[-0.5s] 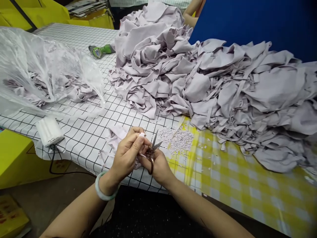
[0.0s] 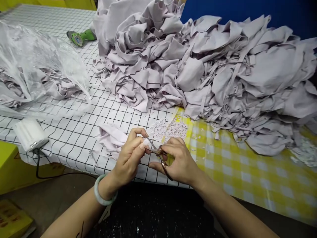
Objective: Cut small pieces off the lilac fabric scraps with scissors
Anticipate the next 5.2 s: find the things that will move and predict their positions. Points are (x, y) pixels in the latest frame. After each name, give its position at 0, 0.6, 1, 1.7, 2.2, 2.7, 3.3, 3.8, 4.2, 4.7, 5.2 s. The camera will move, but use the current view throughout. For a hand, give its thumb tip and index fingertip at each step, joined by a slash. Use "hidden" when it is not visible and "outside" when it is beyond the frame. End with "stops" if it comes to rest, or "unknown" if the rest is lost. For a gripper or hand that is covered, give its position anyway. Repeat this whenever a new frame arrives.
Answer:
metal scissors: (158, 153) (162, 153) (164, 152) (188, 151) (148, 153) (130, 144) (114, 138) (133, 146) (140, 130) (147, 143) (152, 155)
lilac fabric piece with straps: (113, 141) (118, 140) (121, 140) (127, 143) (118, 150) (109, 150) (118, 175) (119, 174) (111, 154) (91, 186) (112, 159)
left hand: (145, 142)/(149, 155) (150, 144)/(154, 156) (155, 143)/(159, 155) (167, 163)/(167, 170) (114, 163)/(112, 165) (100, 171)/(104, 175) (109, 167)/(114, 175) (111, 147)/(121, 155) (84, 149)/(90, 164) (82, 145)/(95, 158) (137, 148)/(146, 154)
right hand: (147, 164)/(164, 162) (149, 159)/(167, 161) (154, 155)/(170, 162) (171, 152)/(178, 149) (137, 158)/(143, 154) (119, 153)/(125, 146) (100, 152)/(110, 146) (117, 157)/(127, 150) (122, 155)/(128, 147) (89, 158)/(100, 151) (140, 166)/(157, 166)

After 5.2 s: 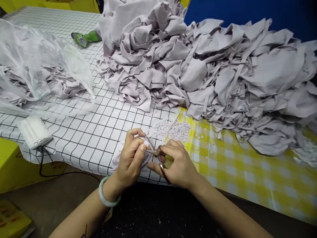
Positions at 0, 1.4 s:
metal scissors: (157, 153) (174, 153)
lilac fabric piece with straps: (120, 155) (146, 142)
left hand: (143, 145)/(151, 151) (168, 146)/(173, 154)
right hand: (146, 163)/(162, 164) (164, 158)/(181, 166)

